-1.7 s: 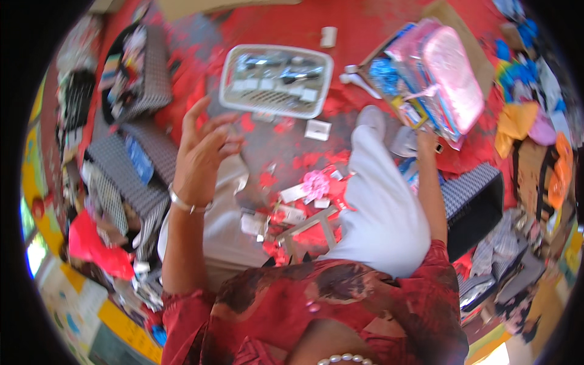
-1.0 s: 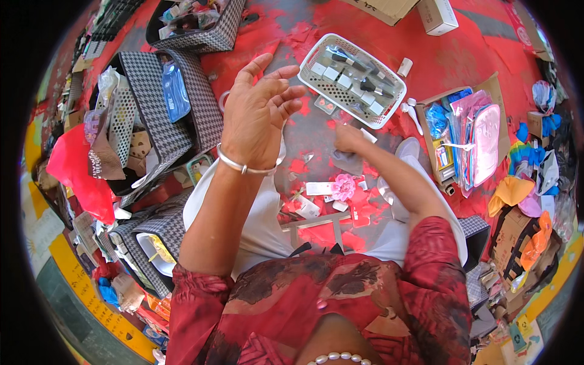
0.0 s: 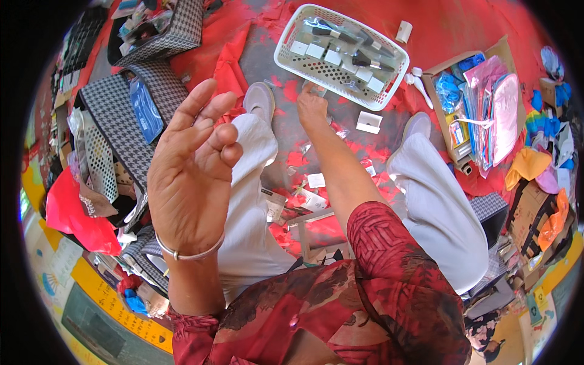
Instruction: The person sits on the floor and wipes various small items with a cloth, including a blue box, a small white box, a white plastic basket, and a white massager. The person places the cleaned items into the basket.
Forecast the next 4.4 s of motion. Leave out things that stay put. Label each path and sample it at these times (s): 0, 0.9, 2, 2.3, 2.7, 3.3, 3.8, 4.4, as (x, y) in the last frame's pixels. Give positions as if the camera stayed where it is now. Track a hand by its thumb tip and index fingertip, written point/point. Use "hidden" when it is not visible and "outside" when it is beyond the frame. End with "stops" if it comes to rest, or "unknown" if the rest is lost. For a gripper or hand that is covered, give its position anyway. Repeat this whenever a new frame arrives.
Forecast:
gray cloth: (339, 162) (316, 138) (520, 151) (381, 146) (503, 113) (468, 126) (465, 160) (470, 195)
small clear box with pink and blue contents: (316, 89) hidden (393, 119) (417, 162) (444, 230) (439, 191) (407, 156) (462, 227)
left hand: (196, 124)/(212, 85) (203, 126)/(220, 93) (330, 39)/(417, 57) (379, 70)/(423, 77) (434, 155)/(455, 111) (422, 172)/(426, 112) (353, 65)/(419, 62) (400, 108)/(443, 21)
right hand: (306, 99)/(315, 83) (290, 131)/(291, 113) (570, 135)/(558, 120) (414, 138)/(439, 101) (527, 95)/(523, 90) (484, 105)/(489, 93) (500, 124)/(489, 119) (448, 190)/(461, 113)

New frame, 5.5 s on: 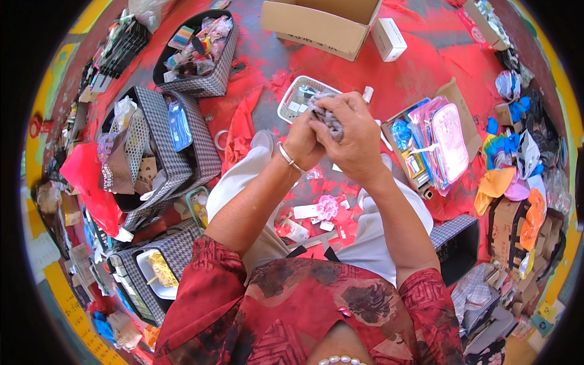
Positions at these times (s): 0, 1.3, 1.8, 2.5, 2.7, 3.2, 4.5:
gray cloth: (327, 116) (351, 129) (378, 131) (372, 122) (363, 121) hidden (337, 135)
small clear box with pink and blue contents: hidden (324, 104) (341, 121) hidden hidden hidden (330, 96)
left hand: (318, 99)/(342, 98) (306, 86)/(323, 81) (345, 129)/(343, 112) (325, 116)/(328, 115) (329, 121)/(331, 115) (317, 104)/(326, 102) (297, 90)/(302, 87)
right hand: (318, 121)/(323, 106) (337, 128)/(342, 101) (384, 97)/(382, 100) (379, 101)/(381, 102) (354, 124)/(358, 125) (337, 108)/(337, 114) (339, 103)/(340, 109)

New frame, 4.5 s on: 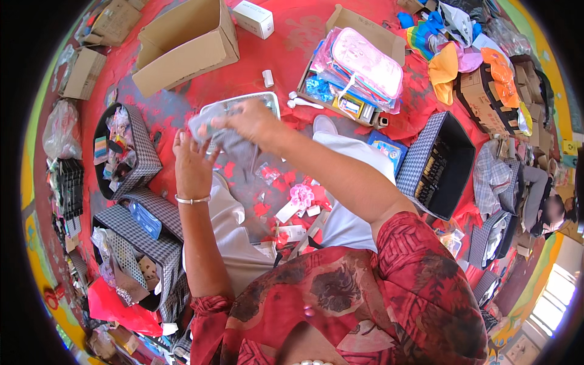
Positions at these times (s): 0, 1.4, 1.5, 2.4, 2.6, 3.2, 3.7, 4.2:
gray cloth: (236, 148) (363, 131) (360, 119) (225, 168) (239, 172) (251, 169) (255, 153) (226, 145)
white two-headed roller massager: (302, 101) (302, 101) (302, 101) (302, 101) (299, 104) (278, 93) (260, 55) (186, 118)
left hand: (183, 139)/(188, 131) (205, 145)/(200, 138) (208, 142)/(203, 134) (200, 149)/(218, 157) (219, 146)/(238, 169) (235, 147)/(244, 167) (244, 135)/(238, 115) (198, 117)/(215, 111)
right hand: (215, 124)/(225, 124) (364, 111)/(368, 115) (362, 97)/(360, 101) (312, 112)/(313, 107) (313, 113)/(313, 108) (289, 104)/(290, 111) (284, 73)/(278, 85) (228, 109)/(229, 122)

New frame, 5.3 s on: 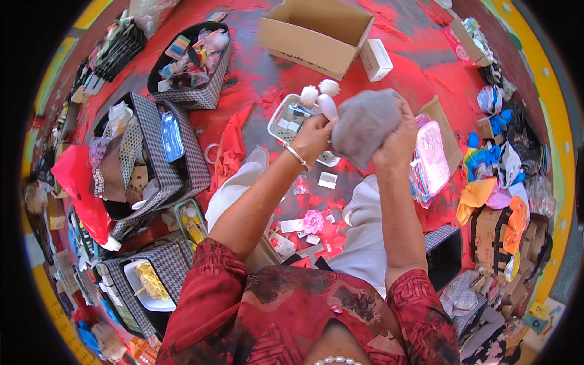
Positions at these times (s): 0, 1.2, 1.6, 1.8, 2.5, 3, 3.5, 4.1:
gray cloth: (365, 123) (355, 149) (348, 140) (340, 124) (400, 118) (384, 126) (344, 126) (326, 130)
white two-headed roller massager: (327, 104) (348, 109) (347, 106) (334, 95) (348, 109) (336, 100) (330, 97) (332, 101)
left hand: (338, 116)/(345, 125) (331, 112)/(345, 137) (332, 109)/(335, 123) (317, 100)/(326, 118) (340, 119)/(334, 135) (323, 104)/(331, 127) (319, 103)/(330, 123) (315, 106)/(345, 115)
right hand: (395, 99)/(388, 95) (356, 114)/(347, 114) (351, 113)/(349, 106) (327, 127)/(337, 114) (418, 97)/(405, 91) (379, 122)/(385, 106) (342, 131)/(347, 116) (322, 138)/(326, 126)

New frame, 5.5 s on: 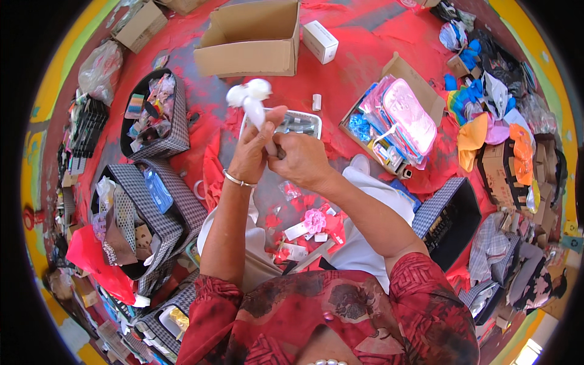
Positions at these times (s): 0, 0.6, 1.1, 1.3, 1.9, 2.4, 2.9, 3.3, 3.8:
gray cloth: (278, 151) (257, 136) (278, 185) (273, 176) (322, 118) (350, 121) (346, 144) (326, 141) (324, 159)
white two-headed roller massager: (254, 109) (230, 119) (232, 121) (227, 121) (309, 58) (329, 73) (325, 116) (304, 124) (300, 128)
left hand: (266, 121)/(280, 113) (230, 121)/(260, 107) (225, 119)/(247, 116) (231, 118)/(247, 120) (247, 131)/(260, 128) (237, 131)/(242, 122) (223, 130)/(221, 123) (231, 133)/(229, 124) (240, 139)/(239, 129)
right hand: (273, 158)/(278, 153) (251, 145)/(261, 135) (258, 152)/(260, 165) (256, 145)/(253, 155) (327, 87)/(322, 87) (352, 86)/(348, 89) (341, 118)/(338, 121) (318, 123)/(317, 126) (323, 129)/(326, 128)

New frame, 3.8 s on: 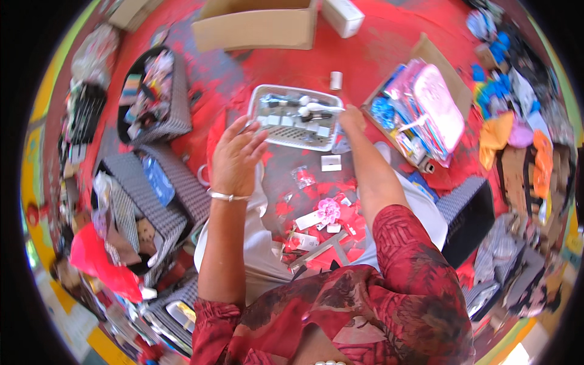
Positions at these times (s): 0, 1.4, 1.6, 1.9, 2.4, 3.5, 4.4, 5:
gray cloth: (342, 144) (226, 129) (284, 100) (337, 79) (348, 102) (358, 122) (324, 160) (337, 147)
white plastic basket: (295, 118) (295, 118) (295, 118) (295, 118) (295, 118) (295, 118) (291, 120) (301, 103)
small white cylindrical container: (336, 80) (336, 80) (336, 80) (336, 80) (336, 80) (346, 112) (353, 140) (353, 140)
left hand: (247, 133)/(246, 118) (243, 124)/(247, 109) (217, 114)/(242, 99) (234, 128)/(256, 118) (255, 158)/(264, 151) (268, 161)/(273, 158) (277, 166)/(286, 165) (282, 166)/(289, 166)
right hand: (343, 111)/(346, 110) (225, 136)/(233, 121) (226, 114)/(233, 102) (331, 67)/(328, 81) (343, 92)/(337, 83) (351, 113)/(352, 105) (321, 145)/(322, 148) (332, 133)/(331, 137)

